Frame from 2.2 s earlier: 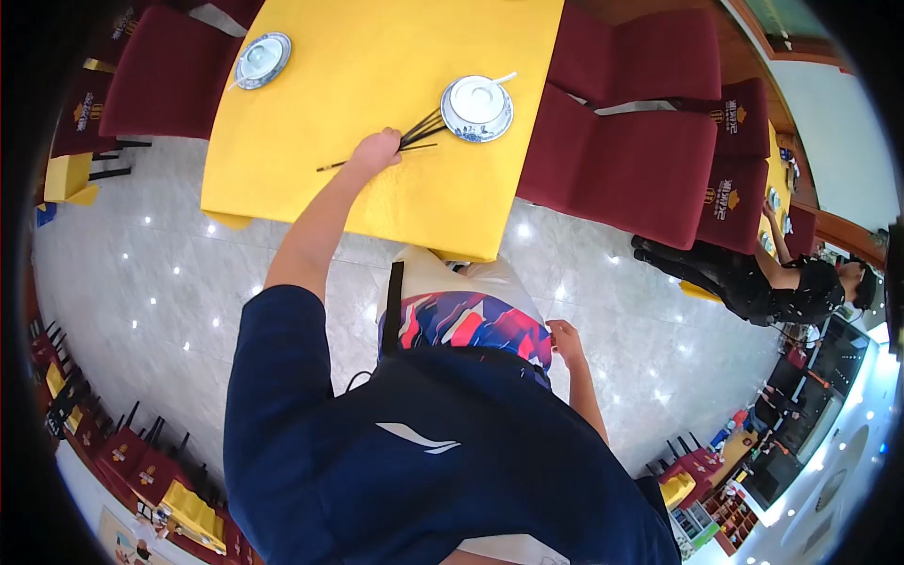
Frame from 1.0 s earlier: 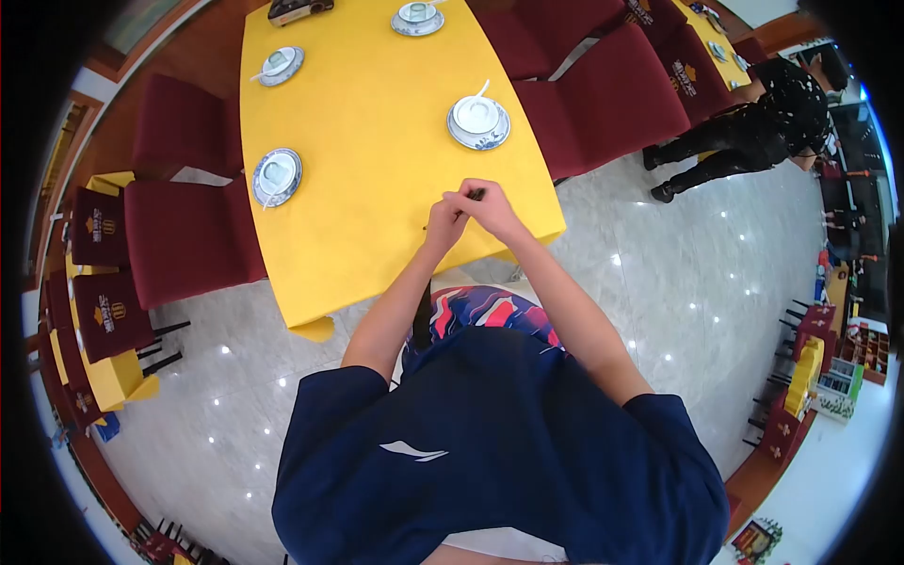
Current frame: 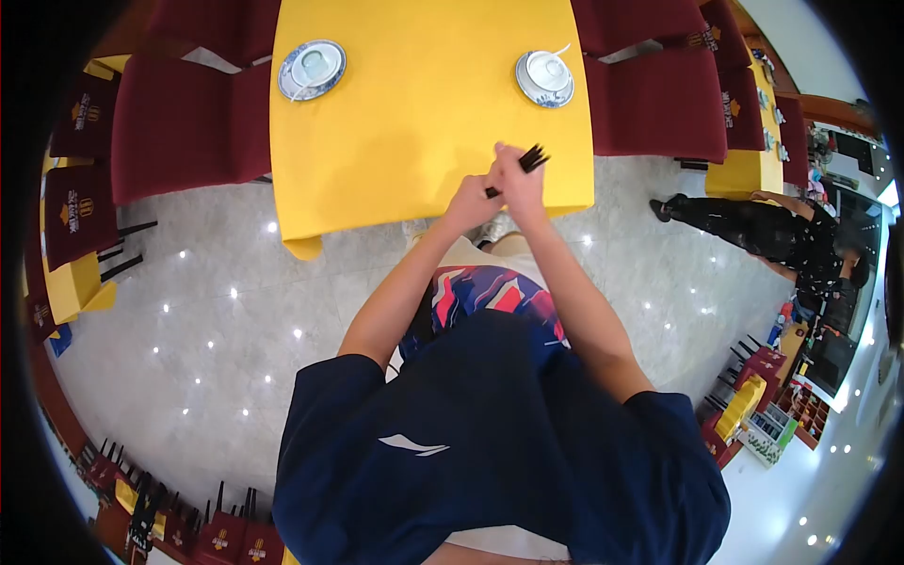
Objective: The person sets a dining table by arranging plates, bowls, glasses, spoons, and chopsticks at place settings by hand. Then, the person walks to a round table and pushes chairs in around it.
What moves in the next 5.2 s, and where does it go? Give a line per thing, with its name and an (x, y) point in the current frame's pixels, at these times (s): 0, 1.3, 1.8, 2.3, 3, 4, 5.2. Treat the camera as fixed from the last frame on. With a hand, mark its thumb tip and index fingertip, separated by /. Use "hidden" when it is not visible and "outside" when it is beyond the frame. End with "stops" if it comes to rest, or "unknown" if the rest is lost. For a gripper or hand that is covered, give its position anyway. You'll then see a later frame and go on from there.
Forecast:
bunch of black chopsticks: (516, 171) (549, 205) (343, 279) (276, 311) (229, 247) (153, 169) outside
pair of black chopsticks: hidden (570, 205) (415, 222) (332, 248) (306, 189) (189, 146) outside
left hand: (505, 197)/(500, 195) (562, 225)/(564, 219) (364, 298)/(365, 282) (294, 321)/(298, 310) (245, 255)/(250, 250) (157, 187)/(164, 183) outside
right hand: (498, 147)/(504, 173) (590, 199)/(576, 200) (424, 207)/(419, 201) (339, 229)/(338, 224) (315, 174)/(314, 176) (256, 78)/(274, 71) outside

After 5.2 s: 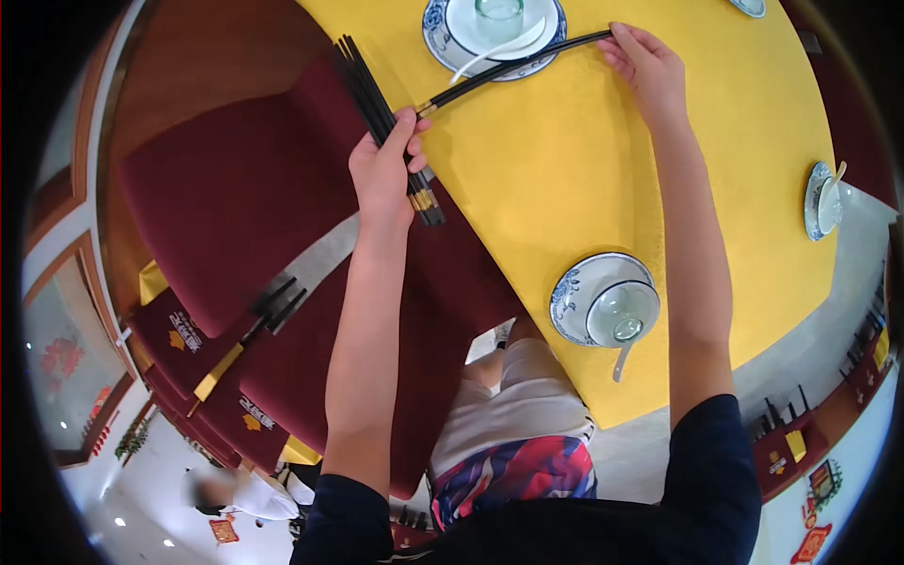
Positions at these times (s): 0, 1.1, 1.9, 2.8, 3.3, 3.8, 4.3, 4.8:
bunch of black chopsticks: (388, 130) (509, 234) (535, 247) (546, 249) (510, 255) (500, 266) (502, 264) (461, 295)
pair of black chopsticks: (508, 65) (441, 67) stops
pair of black chopsticks: hidden hidden hidden (582, 252) (597, 265) (601, 275) (602, 274) (608, 264)
left hand: (410, 115)/(415, 113) (516, 286)/(529, 283) (538, 296)/(542, 286) (552, 296)/(550, 295) (523, 302)/(524, 293) (520, 302)/(522, 293) (523, 302)/(525, 293) (474, 312)/(488, 308)
right hand: (618, 28)/(613, 28) (608, 183)/(594, 173) (620, 182)/(607, 187) (631, 195)/(616, 193) (675, 220)/(661, 213) (687, 242)/(676, 233) (691, 239)/(685, 232) (739, 284)/(735, 264)

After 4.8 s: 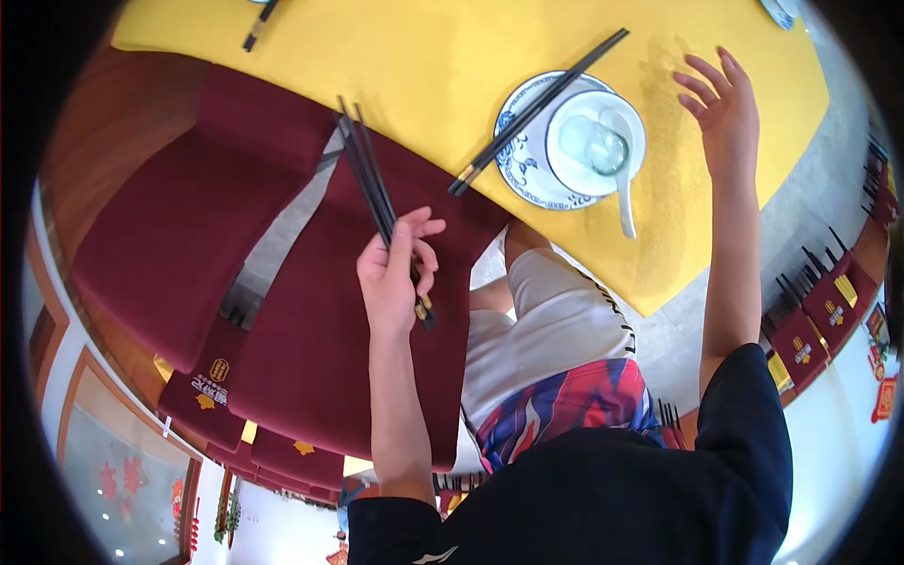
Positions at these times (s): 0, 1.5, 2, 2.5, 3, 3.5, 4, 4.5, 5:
bunch of black chopsticks: (381, 209) (809, 401) (868, 315) hidden (841, 161) (784, 89) (775, 77) (834, 146) hidden
pair of black chopsticks: hidden (784, 428) (831, 357) (881, 273) (880, 192) (802, 35) (792, 21) stops
left hand: (403, 221)/(425, 212) (805, 425)/(815, 407) (861, 350)/(867, 330) unknown
right hand: (724, 62)/(709, 50) (804, 429)/(803, 420) (854, 350)/(849, 342) (883, 287)/(875, 286) unknown

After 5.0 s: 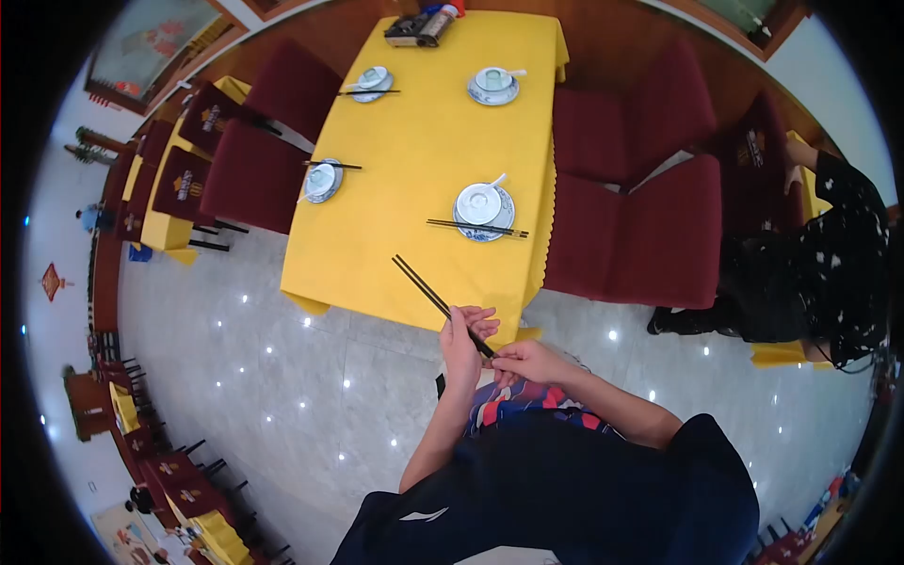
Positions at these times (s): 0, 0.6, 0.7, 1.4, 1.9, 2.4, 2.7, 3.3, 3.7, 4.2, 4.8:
bunch of black chopsticks: (445, 308) (490, 413) (508, 431) (530, 287) (508, 123) (477, 97) (486, 96) (489, 101) (489, 101) (489, 101) hidden
left hand: (450, 308)/(475, 309) (421, 424)/(444, 434) (439, 453)/(458, 459) (446, 303)/(457, 303) (450, 112)/(461, 102) (430, 92)/(444, 85) (442, 88)/(447, 86) (432, 89)/(431, 94) (349, 207)/(362, 207) outside outside
right hand: (495, 364)/(492, 371) (554, 427)/(548, 426) (575, 435)/(567, 432) (617, 281)/(609, 276) (570, 115)/(565, 116) (534, 94)/(528, 95) (534, 92)/(529, 93) (540, 94)/(537, 95) (616, 170)/(606, 174) (435, 385)/(435, 392) outside

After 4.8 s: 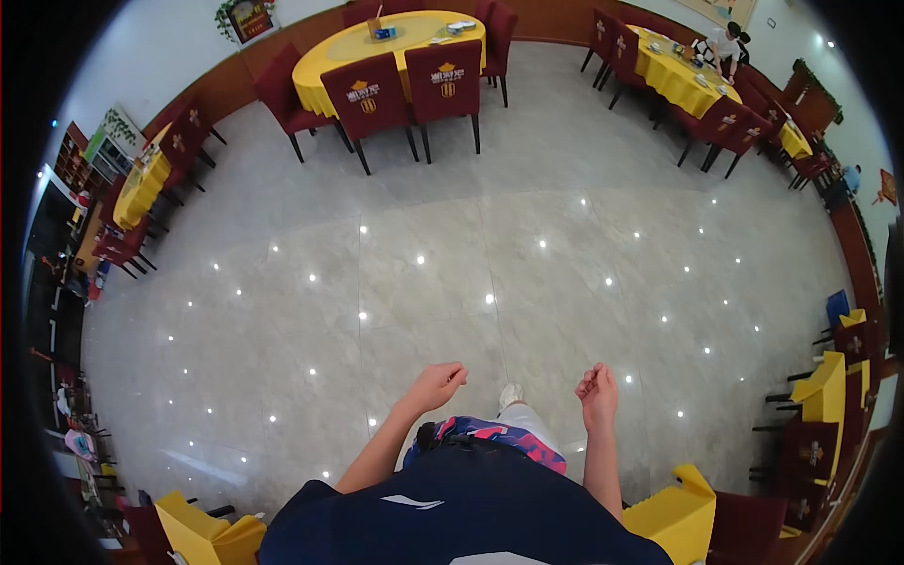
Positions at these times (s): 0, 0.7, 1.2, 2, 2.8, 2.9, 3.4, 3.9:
left hand: (464, 372)/(461, 380) (421, 221)/(426, 224) (467, 68)/(469, 75) (442, 43)/(441, 38) (415, 55)/(419, 50) (415, 54)/(419, 51) (422, 64)/(427, 61) (413, 68)/(414, 57)
right hand: (606, 366)/(596, 369) (524, 192)/(523, 191) (548, 109)/(549, 109) (483, 42)/(482, 32) (473, 43)/(468, 41) (474, 45)/(469, 44) (487, 54)/(480, 52) (479, 61)/(474, 54)

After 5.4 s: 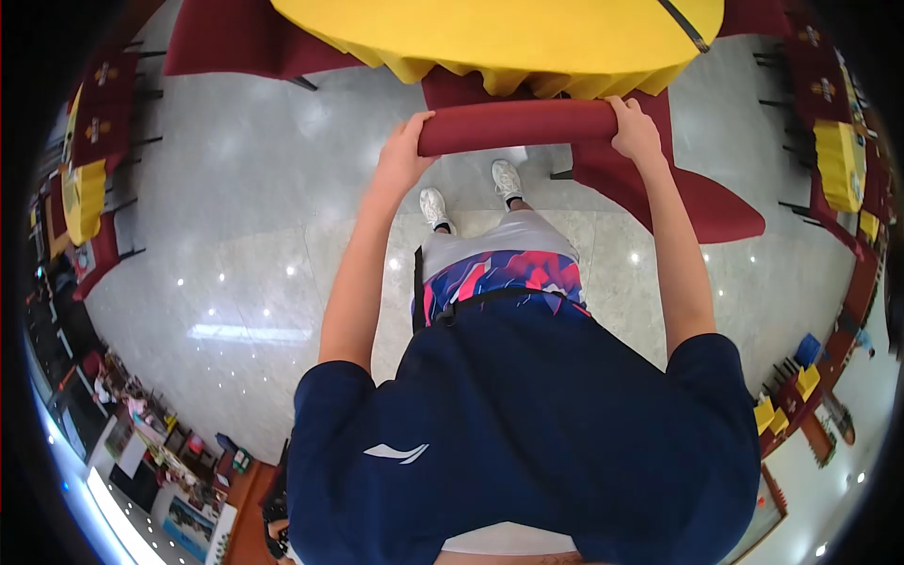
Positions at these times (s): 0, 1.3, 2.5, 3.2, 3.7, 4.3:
maroon covered chair: (518, 126) (518, 210) (524, 169) stops
maroon covered chair: (226, 42) (226, 42) (226, 42) (226, 42) (228, 10) (240, 8)
left hand: (440, 152)/(434, 110) (435, 255)/(436, 219) (190, 246)/(196, 246) (146, 194)/(153, 200) (120, 127)/(123, 131) (165, 14)/outside
right hand: (620, 130)/(610, 100) (614, 237)/(608, 213) (275, 189)/(279, 166) (152, 68)/(175, 31) (173, 62)/(190, 30) (183, 54)/(200, 32)

